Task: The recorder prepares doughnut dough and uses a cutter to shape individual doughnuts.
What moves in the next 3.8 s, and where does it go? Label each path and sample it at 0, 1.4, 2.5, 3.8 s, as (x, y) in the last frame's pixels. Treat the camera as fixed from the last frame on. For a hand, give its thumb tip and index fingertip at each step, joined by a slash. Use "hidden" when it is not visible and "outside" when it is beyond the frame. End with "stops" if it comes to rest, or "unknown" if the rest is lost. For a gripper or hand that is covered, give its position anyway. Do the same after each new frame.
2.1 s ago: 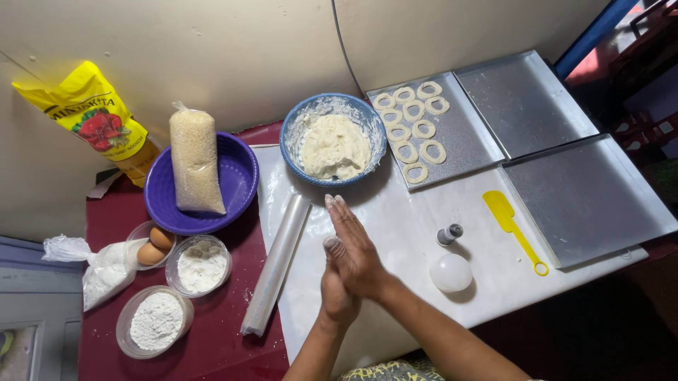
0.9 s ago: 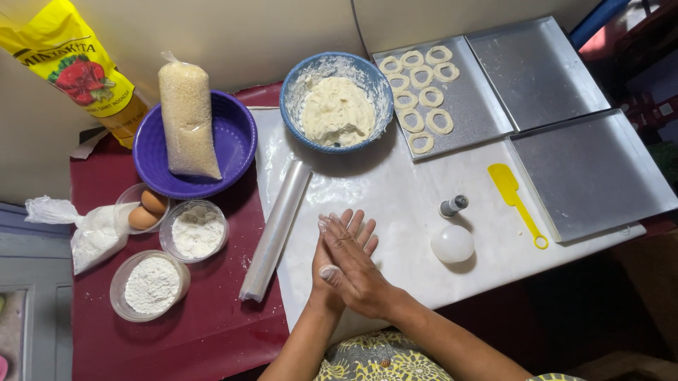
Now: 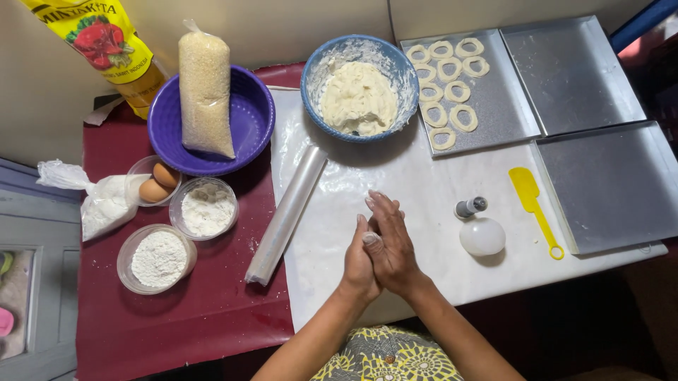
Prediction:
small piece of dough: hidden (354, 230) (379, 224) (377, 226)
left hand: (360, 217)/(394, 205) (313, 185)/(331, 166) (370, 202)/(376, 214) (371, 223)/(376, 221)
right hand: (371, 232)/(372, 202) (360, 246)/(359, 208) (383, 212)/(380, 209) (378, 223)/(373, 222)

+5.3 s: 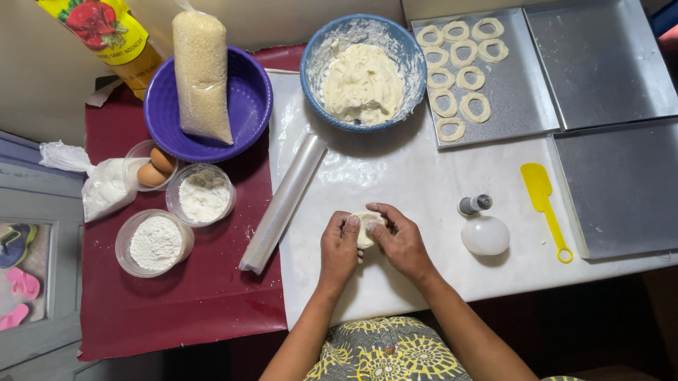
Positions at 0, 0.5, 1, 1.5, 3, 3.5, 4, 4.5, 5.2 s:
small piece of dough: (367, 228) (364, 234) (346, 233) (333, 231) (333, 217) stops
plastic-wrapped rolling pin: (283, 203) (283, 203) (283, 203) (283, 203) (353, 224) (355, 199) (357, 222) (356, 234) (360, 201)
left hand: (355, 217)/(361, 227) (354, 224)/(359, 228) (347, 233)/(350, 227) (339, 235)/(329, 222) (340, 230)/(337, 196) (337, 164)/(319, 137) (341, 210)/(323, 178) (337, 237)/(323, 200) (342, 166)/(327, 139)
right hand: (372, 221)/(365, 209) (366, 231)/(360, 228) (370, 221)/(366, 214) (360, 219)/(361, 213) (361, 219)/(382, 187) (362, 175)/(390, 146) (361, 216)/(396, 184) (361, 241)/(396, 208) (370, 179)/(388, 173)

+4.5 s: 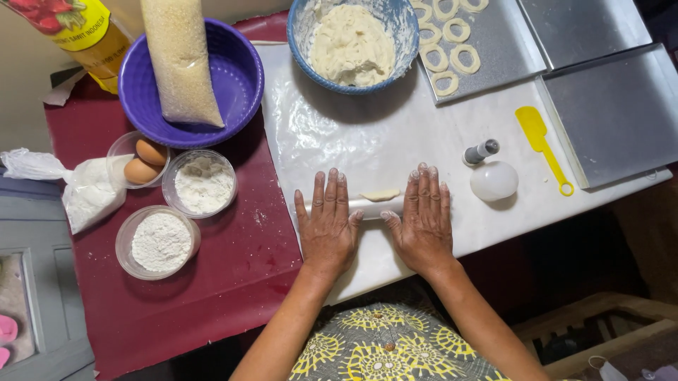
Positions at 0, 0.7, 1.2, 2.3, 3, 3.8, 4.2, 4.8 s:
plastic-wrapped rolling pin: (375, 208) (373, 175) (375, 159) (394, 204) (414, 192) (418, 166) (419, 166) (378, 210)
left hand: (361, 214)/(341, 178) (356, 139)/(334, 112) (345, 111)/(336, 118) (377, 205)/(396, 183) (417, 157)/(425, 122) (428, 121)/(409, 124) (383, 172)/(403, 143) (355, 238)/(346, 207)
right hand: (386, 215)/(418, 175) (386, 149)/(402, 141) (393, 115)/(410, 118) (414, 245)/(429, 214) (410, 221)/(450, 187) (434, 176)/(450, 182) (437, 194)/(448, 165) (409, 220)/(403, 188)

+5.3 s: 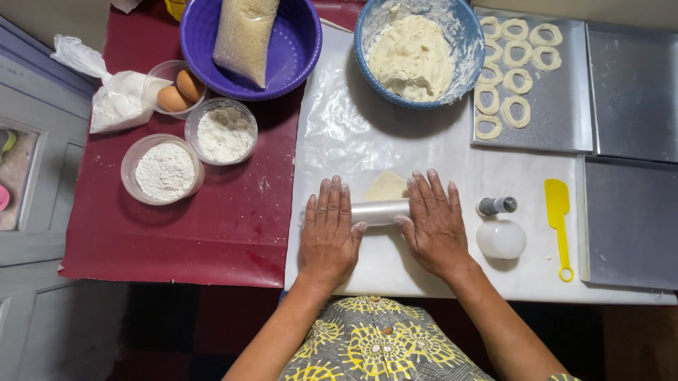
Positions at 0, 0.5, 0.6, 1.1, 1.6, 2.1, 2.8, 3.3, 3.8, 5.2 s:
plastic-wrapped rolling pin: (378, 213) (374, 188) (372, 181) (376, 204) (377, 229) (379, 255) (394, 195) (400, 202) (422, 214) (389, 179)
left hand: (362, 224)/(343, 187) (357, 165)/(335, 134) (357, 153)/(336, 123) (359, 200)/(343, 164) (360, 256)/(347, 211) (338, 255)/(347, 226) (378, 227)/(361, 199) (388, 206)/(357, 176) (437, 254)/(403, 211) (377, 168)/(365, 134)
right hand: (398, 219)/(411, 180) (389, 164)/(408, 133) (387, 156)/(409, 125) (391, 199)/(425, 165) (392, 256)/(429, 220) (408, 288)/(423, 265) (431, 180)/(419, 158) (398, 157)/(407, 122) (426, 183)/(441, 142) (394, 142)/(416, 127)

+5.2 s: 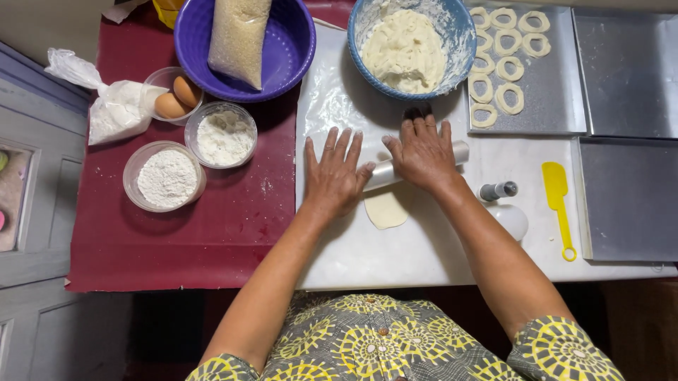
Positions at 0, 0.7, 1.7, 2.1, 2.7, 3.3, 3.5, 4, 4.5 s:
plastic-wrapped rolling pin: (385, 174) (382, 172) (388, 189) (393, 173) (396, 152) (401, 205) (404, 210) (425, 205) (445, 204)
left hand: (372, 164)/(358, 132) (365, 147)/(351, 116) (371, 177)/(364, 141) (385, 138)/(373, 115) (365, 162)/(376, 135) (375, 177)/(398, 168) (378, 185)/(403, 178) (409, 188)/(428, 159) (454, 170)/(470, 144)
right hand: (387, 137)/(407, 122) (400, 157)/(430, 131) (399, 204)/(433, 176) (411, 165)/(429, 161) (426, 138)/(432, 143) (413, 247)/(431, 220) (407, 254)/(434, 225) (401, 247)/(451, 221) (436, 229)/(476, 213)

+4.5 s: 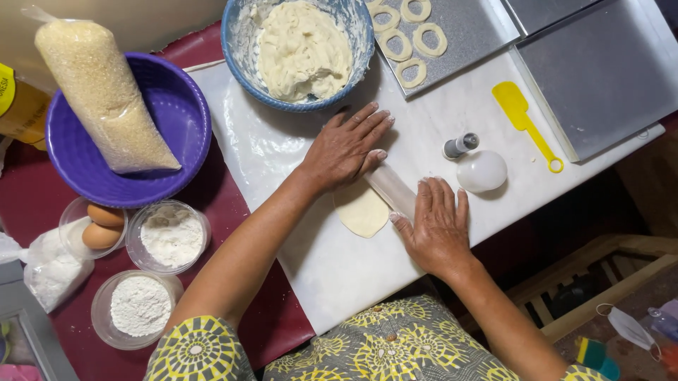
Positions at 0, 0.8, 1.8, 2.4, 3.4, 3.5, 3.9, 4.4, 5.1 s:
plastic-wrapped rolling pin: (391, 188) (392, 170) (326, 223) (312, 180) (327, 237) (328, 241) (336, 256) (324, 256) (249, 201)
left hand: (383, 153)/(387, 117) (361, 178)/(372, 150) (331, 251)/(294, 217) (282, 155)/(247, 131) (334, 278)/(301, 241) (336, 285)/(303, 248) (325, 294)/(313, 271) (320, 280)/(309, 251) (264, 212)/(234, 207)
right hand: (394, 217)/(425, 181) (406, 194)/(422, 164) (355, 237)/(356, 188) (317, 146)/(334, 113) (366, 261)/(377, 212) (370, 266)/(379, 219) (389, 298)/(394, 263) (417, 275)/(418, 257) (463, 197)/(481, 153)

